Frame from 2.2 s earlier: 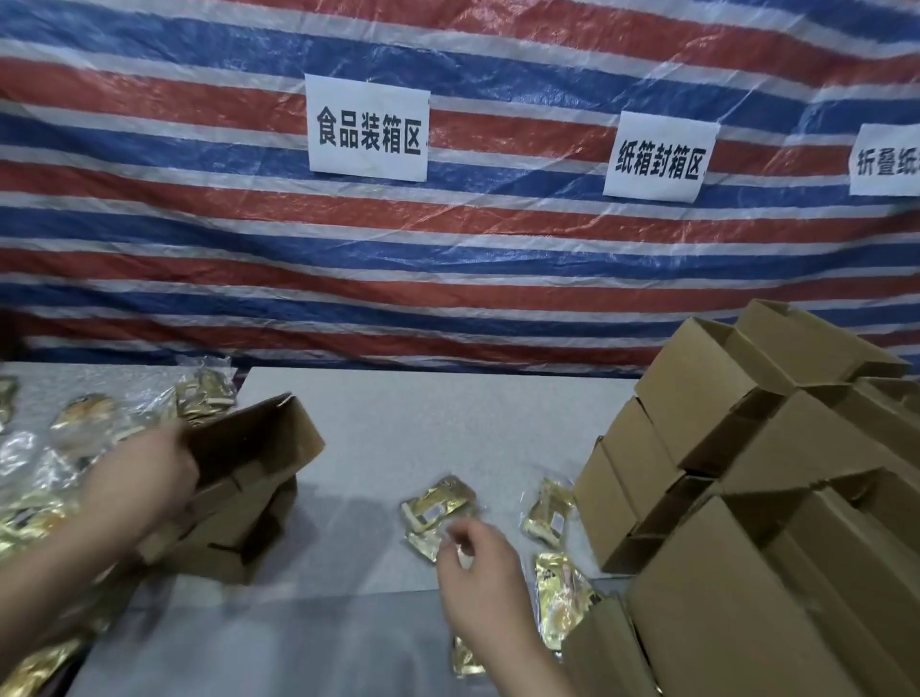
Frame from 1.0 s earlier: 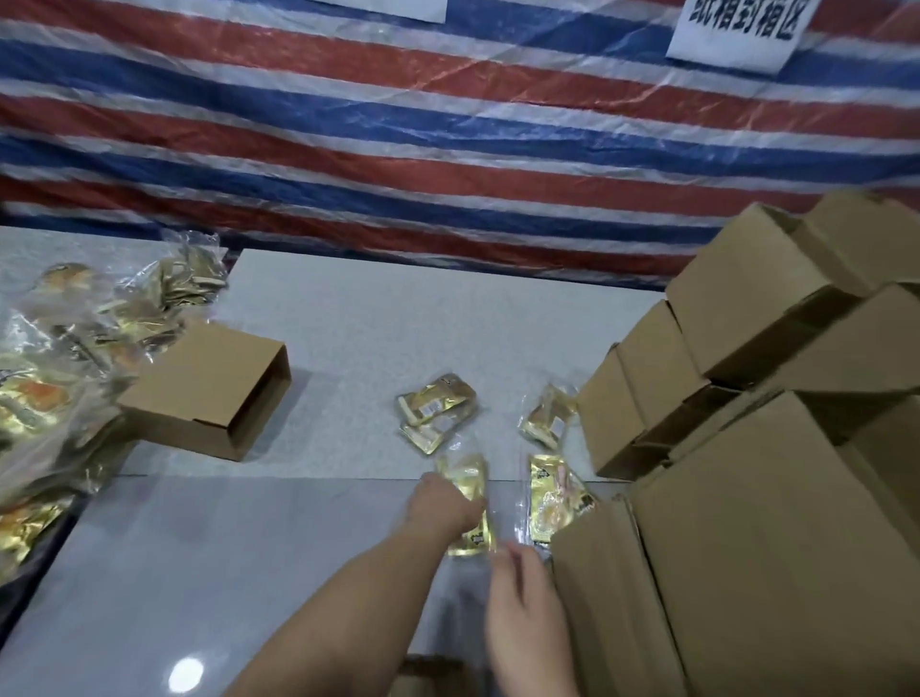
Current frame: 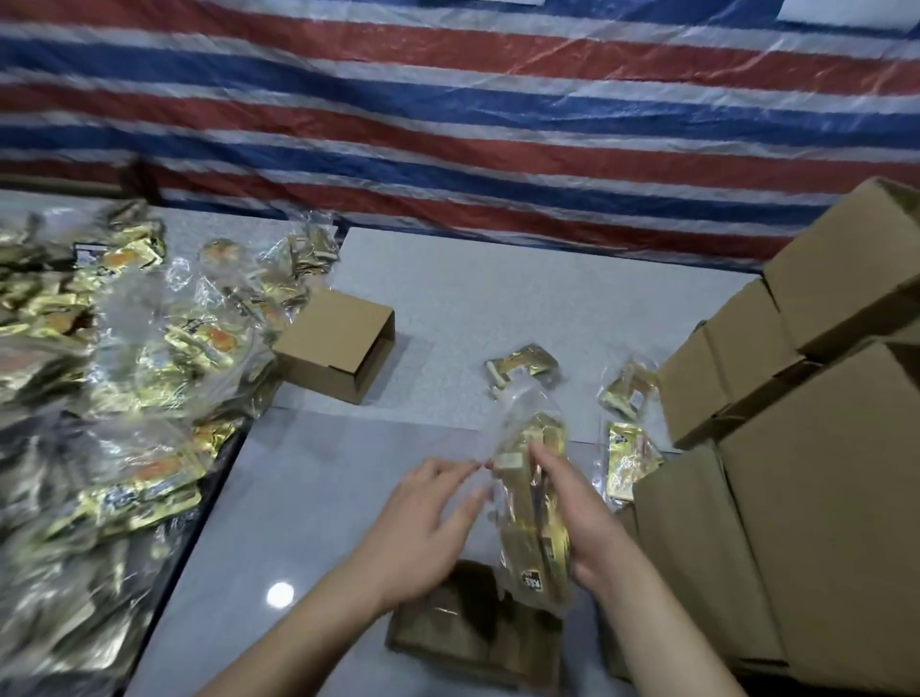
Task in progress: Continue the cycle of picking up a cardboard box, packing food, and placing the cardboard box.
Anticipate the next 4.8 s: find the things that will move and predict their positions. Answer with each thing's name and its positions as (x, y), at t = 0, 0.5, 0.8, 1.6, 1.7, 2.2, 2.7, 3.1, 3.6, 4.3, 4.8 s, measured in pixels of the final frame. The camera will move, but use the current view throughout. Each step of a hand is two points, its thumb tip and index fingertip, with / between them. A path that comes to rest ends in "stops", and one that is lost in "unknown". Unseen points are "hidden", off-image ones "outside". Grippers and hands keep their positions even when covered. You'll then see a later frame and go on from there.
small open cardboard box: (474, 627) (475, 625) (473, 636) (484, 593) (484, 593) (484, 593) (484, 593) (484, 593) (436, 664) (452, 649) (450, 666)
clear bag of gold food packets: (529, 496) (417, 635) (415, 648) (475, 604) (475, 604) (475, 604) (475, 604) (475, 604) hidden hidden hidden
clear bag of small gold packets: (522, 368) (522, 368) (522, 368) (522, 368) (522, 368) (522, 378) (547, 372) (588, 413) (438, 645) (442, 622) (448, 639)
left hand: (483, 485)/(484, 458) (410, 568)/(428, 578) (423, 572)/(430, 583) (453, 473)/(447, 452) (491, 429)/(475, 406) (525, 406)/(504, 363) (547, 401)/(540, 375) (570, 390)/(540, 358) (411, 575)/(422, 584) (417, 568)/(423, 577) (427, 571)/(433, 578)
right hand: (526, 443)/(490, 459) (441, 636)/(452, 623) (437, 638)/(443, 626) (493, 541)/(496, 577) (524, 489)/(513, 505) (575, 456)/(553, 456) (567, 383)/(553, 388) (592, 360)/(545, 381) (442, 687)/(434, 621) (428, 641)/(436, 655) (471, 590)/(476, 594)

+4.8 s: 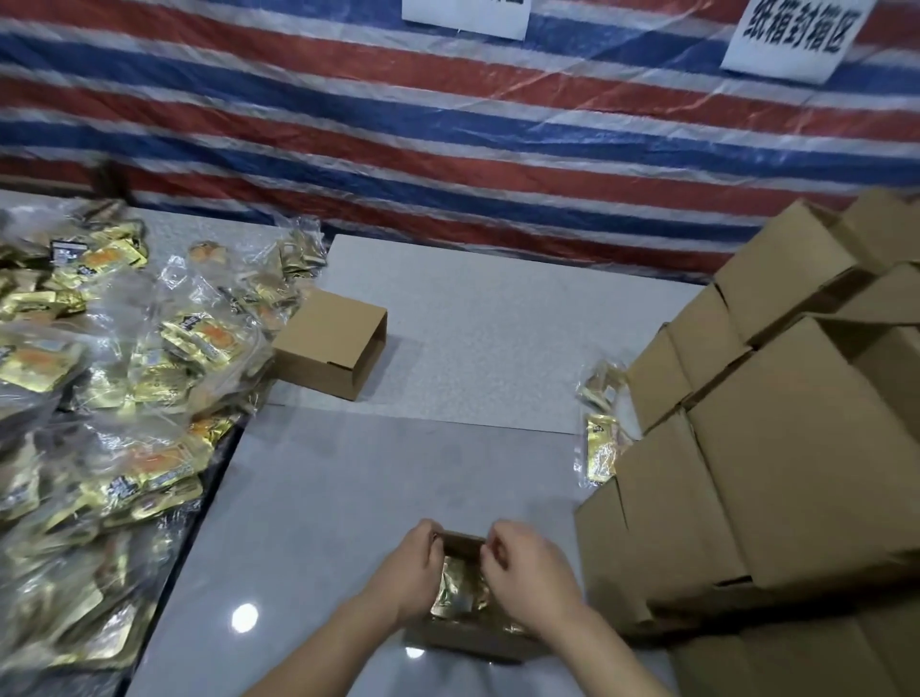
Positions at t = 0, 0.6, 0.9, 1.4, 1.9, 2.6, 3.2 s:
small open cardboard box: (474, 601) (494, 645) (518, 696) outside outside (605, 602) (605, 602)
clear bag of small gold packets: (463, 589) (493, 630) (513, 682) outside outside outside hidden
left hand: (439, 534)/(444, 540) (467, 595)/(428, 578) (493, 648)/(486, 683) outside outside (552, 596)/(554, 615) (353, 378)/(323, 327)
right hand: (483, 546)/(486, 551) (542, 619)/(530, 610) (524, 674)/(526, 649) outside outside (596, 613)/(582, 600) (498, 489)/(493, 488)

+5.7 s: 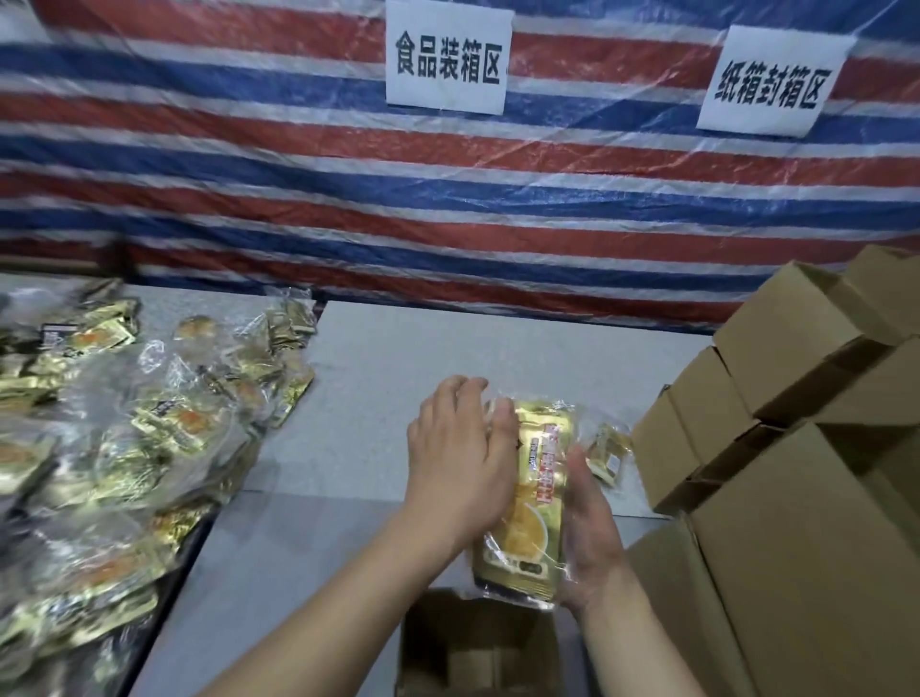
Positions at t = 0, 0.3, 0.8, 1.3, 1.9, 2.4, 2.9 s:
small open cardboard box: (479, 647) (479, 647) (474, 669) (472, 679) outside (489, 693) hidden
clear bag of gold and orange packets: (526, 500) (549, 546) (478, 671) (447, 692) outside outside hidden
left hand: (503, 396)/(490, 386) (482, 452)/(467, 444) (416, 612)/(429, 614) (421, 622)/(432, 624) (414, 646)/(428, 650) (500, 506)/(488, 497) unknown
right hand: (543, 441)/(487, 444) (539, 523)/(497, 517) (471, 693)/(474, 689) outside (445, 642)/(462, 681) (561, 535)/(549, 535) unknown

